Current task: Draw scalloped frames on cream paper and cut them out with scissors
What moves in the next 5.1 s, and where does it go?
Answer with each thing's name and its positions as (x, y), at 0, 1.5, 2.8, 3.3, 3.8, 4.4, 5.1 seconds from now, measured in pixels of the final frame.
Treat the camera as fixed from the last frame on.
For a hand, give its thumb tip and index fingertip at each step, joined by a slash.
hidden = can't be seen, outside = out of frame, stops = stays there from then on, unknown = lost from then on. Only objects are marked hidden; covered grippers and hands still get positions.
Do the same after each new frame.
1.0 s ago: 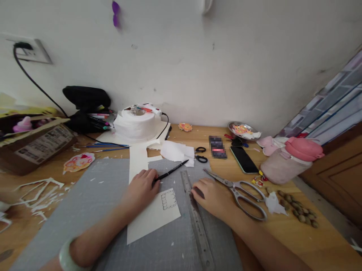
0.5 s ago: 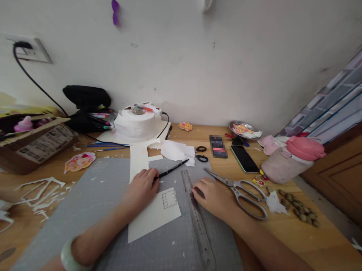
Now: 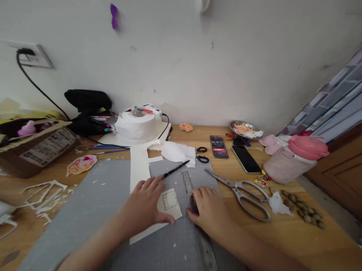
cream paper sheet: (144, 188) (158, 170) (161, 167) (155, 162) (151, 154) (150, 153) (148, 159)
large silver scissors: (239, 190) (239, 190) (239, 190) (236, 189) (237, 187) (197, 184) (195, 188)
steel ruler: (198, 218) (208, 214) (208, 212) (207, 206) stops
left hand: (174, 221)/(165, 190) (150, 197)/(155, 194) (162, 182)/(153, 164) (156, 178)/(151, 162) (152, 176)/(150, 163) (153, 170)/(147, 163) (152, 174)/(147, 164)
right hand: (189, 211)/(192, 200) (193, 198)/(191, 200) (191, 193)/(190, 203) (245, 201)/(244, 196) (236, 189)/(234, 197) (224, 200)/(191, 200) (207, 197)/(190, 204)

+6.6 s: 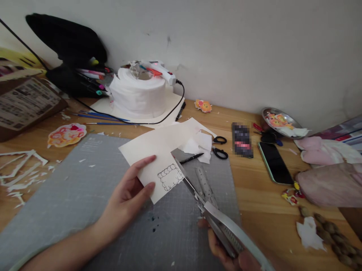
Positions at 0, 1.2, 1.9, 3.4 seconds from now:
left hand: (157, 182)/(154, 158) (156, 181)/(152, 157) (157, 185)/(155, 160) (152, 175)/(148, 157)

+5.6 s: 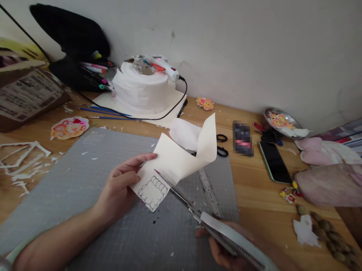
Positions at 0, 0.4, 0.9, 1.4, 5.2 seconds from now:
cream paper sheet: (175, 160) (180, 163) (180, 163) (179, 163) (160, 136)
large silver scissors: (206, 221) (206, 223) (203, 224) (203, 224) (197, 219)
left hand: (146, 178)/(155, 158) (148, 178)/(158, 159) (148, 178)/(157, 159) (147, 179)/(157, 159) (153, 162)/(144, 147)
right hand: (214, 227)/(189, 237) (230, 268)/(195, 236) outside/(195, 235) outside/(194, 238) outside/(190, 238)

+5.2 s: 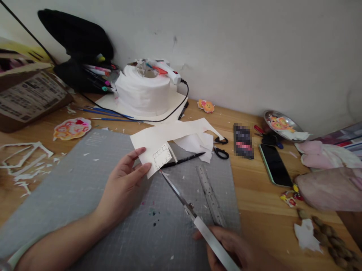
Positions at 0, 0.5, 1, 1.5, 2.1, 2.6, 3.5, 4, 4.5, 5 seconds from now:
cream paper sheet: (161, 138) (163, 138) (164, 139) (168, 140) (170, 142) stops
left hand: (155, 164)/(146, 149) (155, 161)/(147, 153) (152, 158)/(140, 160) (163, 166)/(149, 166) (166, 174)/(150, 176) (165, 173)/(149, 180) stops
right hand: outside/(191, 241) outside/(191, 242) outside/(190, 243) outside/(191, 242) outside/(192, 243) outside/(192, 241) outside/(192, 244) outside/(188, 243) outside/(188, 249) outside/(188, 251)

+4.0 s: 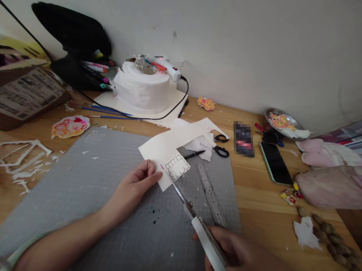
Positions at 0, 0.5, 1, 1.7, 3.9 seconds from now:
large silver scissors: (196, 222) (196, 222) (196, 223) (195, 223) (231, 190)
scalloped frame paper cutout: hidden hidden hidden (176, 166) (176, 175)
left hand: (164, 171)/(148, 179) (165, 170)/(148, 179) (165, 172)/(149, 180) (164, 172)/(148, 180) (157, 170)/(153, 149)
right hand: outside/(188, 240) outside/(188, 246) outside/(188, 249) outside/(194, 259) (231, 220)/(218, 195)

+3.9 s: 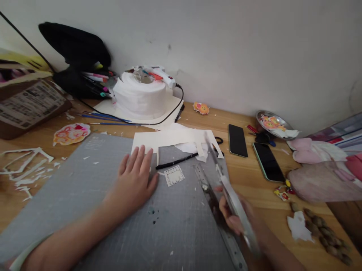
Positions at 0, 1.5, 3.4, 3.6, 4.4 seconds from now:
large silver scissors: (226, 188) (235, 169) stops
steel ruler: (216, 211) (216, 217) (205, 201) (204, 200) (205, 204)
left hand: (155, 172)/(151, 152) (137, 159)/(145, 150) unknown
right hand: (225, 215)/(213, 194) (212, 212)/(216, 219) (203, 198)/(196, 193) (203, 199)/(195, 195) (203, 201)/(194, 192)

